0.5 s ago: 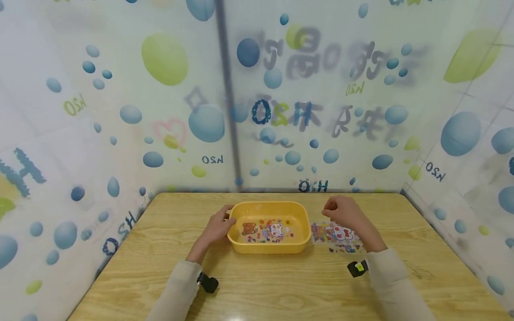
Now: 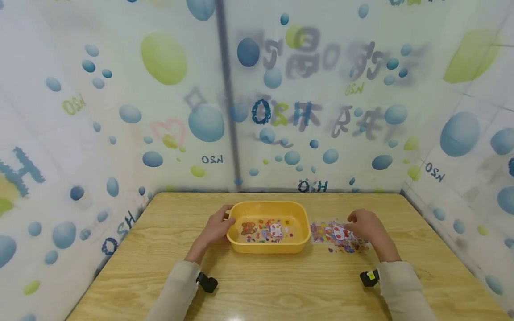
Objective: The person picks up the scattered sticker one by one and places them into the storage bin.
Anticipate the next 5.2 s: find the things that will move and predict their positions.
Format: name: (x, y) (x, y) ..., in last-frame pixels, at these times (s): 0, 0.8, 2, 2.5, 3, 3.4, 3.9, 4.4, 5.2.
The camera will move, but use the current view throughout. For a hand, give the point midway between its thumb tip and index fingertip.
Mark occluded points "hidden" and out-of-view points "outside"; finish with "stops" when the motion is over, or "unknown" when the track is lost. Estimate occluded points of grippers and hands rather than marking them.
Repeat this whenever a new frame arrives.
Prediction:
clear sticker sheet with white bunny and purple figure: (336, 233) (335, 232) (336, 233) (336, 233) (337, 233) (336, 231) (336, 230) (340, 219) (323, 201)
right hand: (344, 224) (351, 232) (354, 231) (355, 225) (353, 224) (353, 224) (355, 221) (359, 208) (345, 191)

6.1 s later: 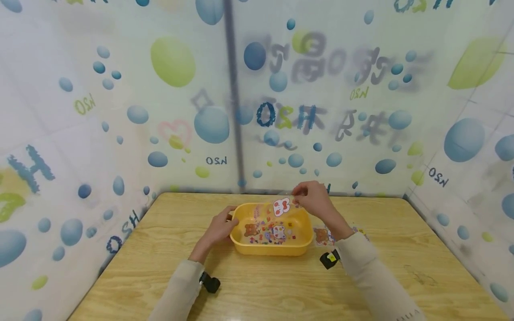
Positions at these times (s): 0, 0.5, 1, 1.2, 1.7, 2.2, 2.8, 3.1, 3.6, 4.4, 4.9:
clear sticker sheet with white bunny and purple figure: (274, 210) (263, 218) (265, 229) (264, 231) (265, 232) stops
clear sticker sheet with orange bear and white cat: (328, 235) (328, 235) (328, 235) (328, 235) (328, 235) (328, 235) (328, 235) (328, 235) (328, 235) (328, 235) (346, 232)
right hand: (289, 197) (273, 204) (275, 214) (277, 217) (282, 219) (286, 223) (286, 223) (289, 215) (320, 214) (351, 231) (352, 235)

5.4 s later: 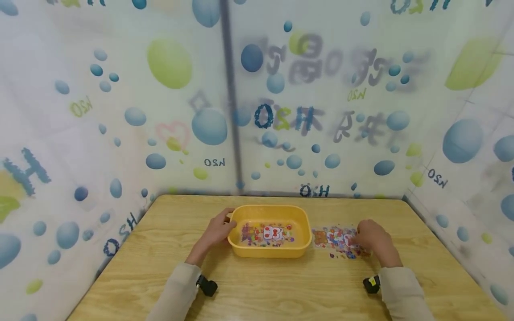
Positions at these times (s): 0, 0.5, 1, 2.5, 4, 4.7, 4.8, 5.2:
clear sticker sheet with orange bear and white cat: (337, 238) (338, 239) (338, 239) (339, 239) (342, 224) (336, 210) (334, 210) (311, 207)
right hand: (351, 242) (352, 243) (352, 243) (355, 232) (357, 217) (355, 205) (352, 204) (329, 200)

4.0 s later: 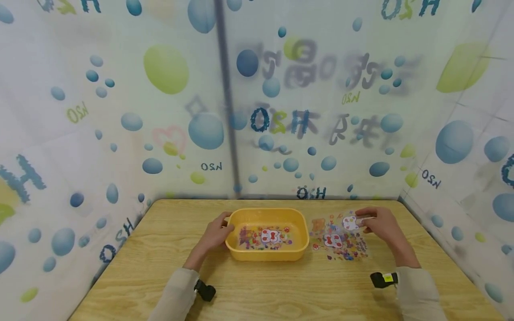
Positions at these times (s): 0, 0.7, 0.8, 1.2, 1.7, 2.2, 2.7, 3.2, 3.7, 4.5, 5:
clear sticker sheet with orange bear and white cat: (337, 225) (332, 211) (330, 211) (308, 209) (288, 210) (269, 217) (261, 228) (262, 232) stops
right hand: (354, 218) (351, 206) (348, 205) (326, 201) (305, 200) (281, 206) (268, 214) (273, 219) stops

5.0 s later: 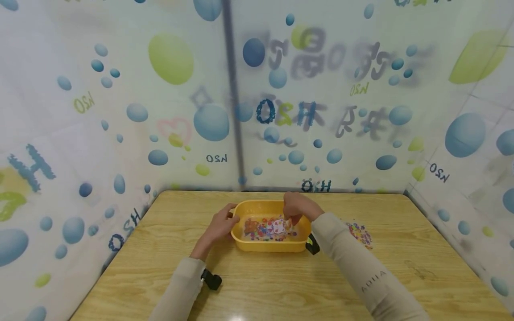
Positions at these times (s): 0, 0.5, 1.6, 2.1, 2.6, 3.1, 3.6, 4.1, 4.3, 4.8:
clear sticker sheet with red-bow white bunny: (354, 232) (354, 232) (354, 232) (354, 232) (354, 232) (354, 232) (354, 232) (339, 229) stops
right hand: (281, 215) (283, 218) (285, 219) (297, 212) (331, 220) (347, 223) (351, 228) (355, 229) (356, 231) (355, 234)

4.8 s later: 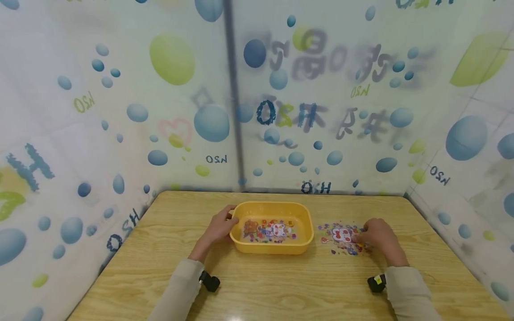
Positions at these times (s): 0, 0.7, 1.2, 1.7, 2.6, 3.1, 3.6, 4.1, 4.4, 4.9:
clear sticker sheet with red-bow white bunny: (342, 235) (343, 235) (344, 235) (345, 236) (344, 236) (344, 235) (346, 225) (349, 216) (347, 210) (335, 208)
right hand: (355, 236) (356, 237) (355, 235) (356, 237) (359, 232) (360, 229) (363, 219) (366, 211) (365, 205) (352, 201)

